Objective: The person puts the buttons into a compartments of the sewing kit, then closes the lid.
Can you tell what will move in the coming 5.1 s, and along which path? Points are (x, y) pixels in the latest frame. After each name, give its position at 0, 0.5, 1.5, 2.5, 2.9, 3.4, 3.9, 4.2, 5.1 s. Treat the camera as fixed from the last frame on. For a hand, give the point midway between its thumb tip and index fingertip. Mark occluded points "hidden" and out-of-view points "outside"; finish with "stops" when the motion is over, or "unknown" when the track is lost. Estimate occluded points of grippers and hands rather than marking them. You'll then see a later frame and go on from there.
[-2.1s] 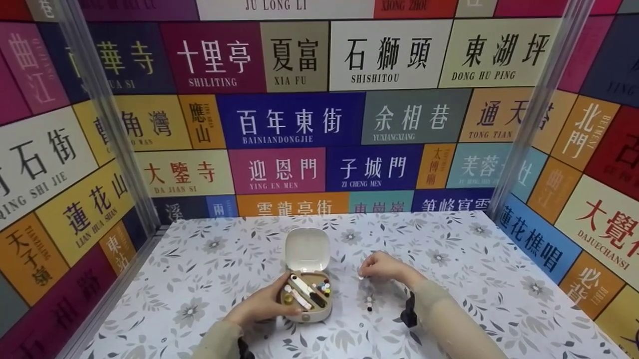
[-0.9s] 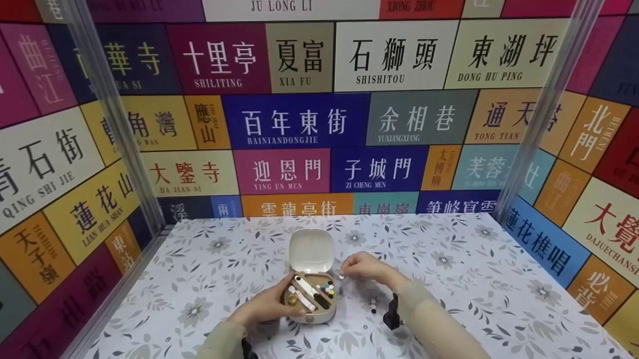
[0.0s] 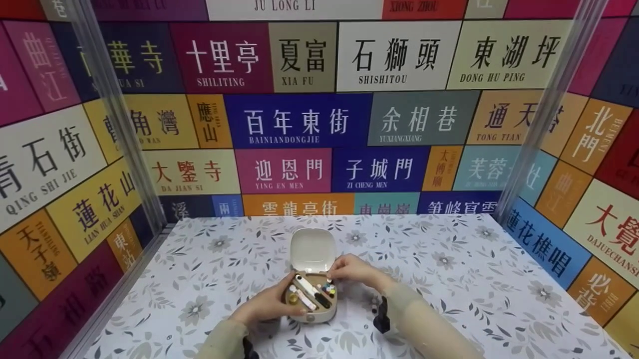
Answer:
right hand: (335, 272) (330, 272) (329, 274) (332, 273) (357, 269) (378, 288) (379, 300) (379, 300) (383, 294)

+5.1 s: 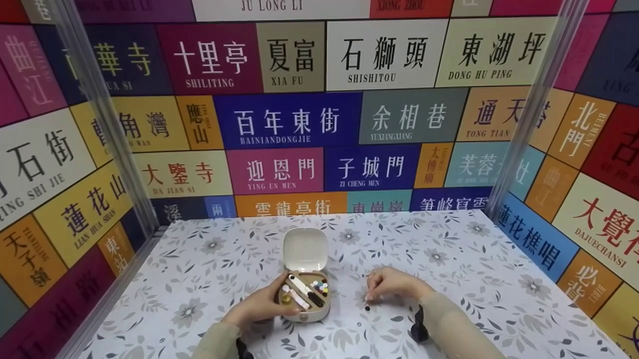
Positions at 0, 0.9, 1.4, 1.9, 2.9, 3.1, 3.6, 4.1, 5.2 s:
small pink button: (366, 298) (366, 297) (363, 291) (355, 281) (334, 275) (330, 275) (325, 275) (320, 277) hidden
right hand: (376, 291) (375, 289) (371, 285) (362, 276) (342, 270) (339, 270) (334, 270) (328, 270) (328, 272)

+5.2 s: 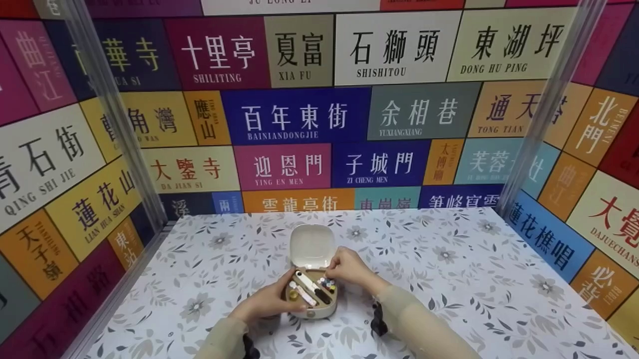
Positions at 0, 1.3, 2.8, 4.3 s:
right hand: (335, 269) (334, 267) (335, 270) (381, 299)

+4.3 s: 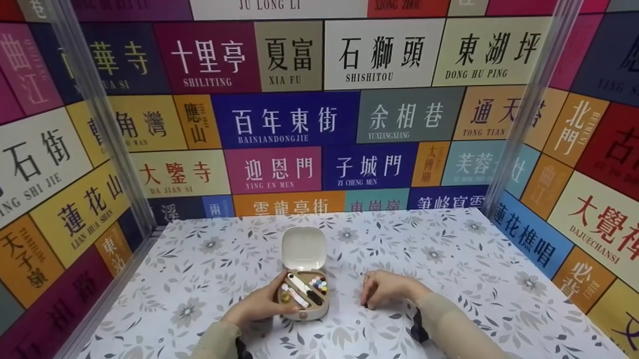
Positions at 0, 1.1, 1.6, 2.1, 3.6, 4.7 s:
small black button: (365, 305) (363, 290) (362, 281) (358, 279) (348, 277) (327, 272)
right hand: (372, 299) (370, 283) (370, 274) (366, 271) (357, 270) (336, 266)

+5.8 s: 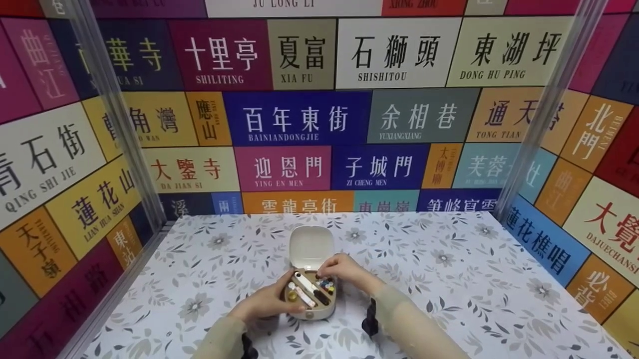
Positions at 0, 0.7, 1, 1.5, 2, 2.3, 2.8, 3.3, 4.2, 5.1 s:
right hand: (324, 269) (323, 270) (326, 268) (341, 267) (332, 284) stops

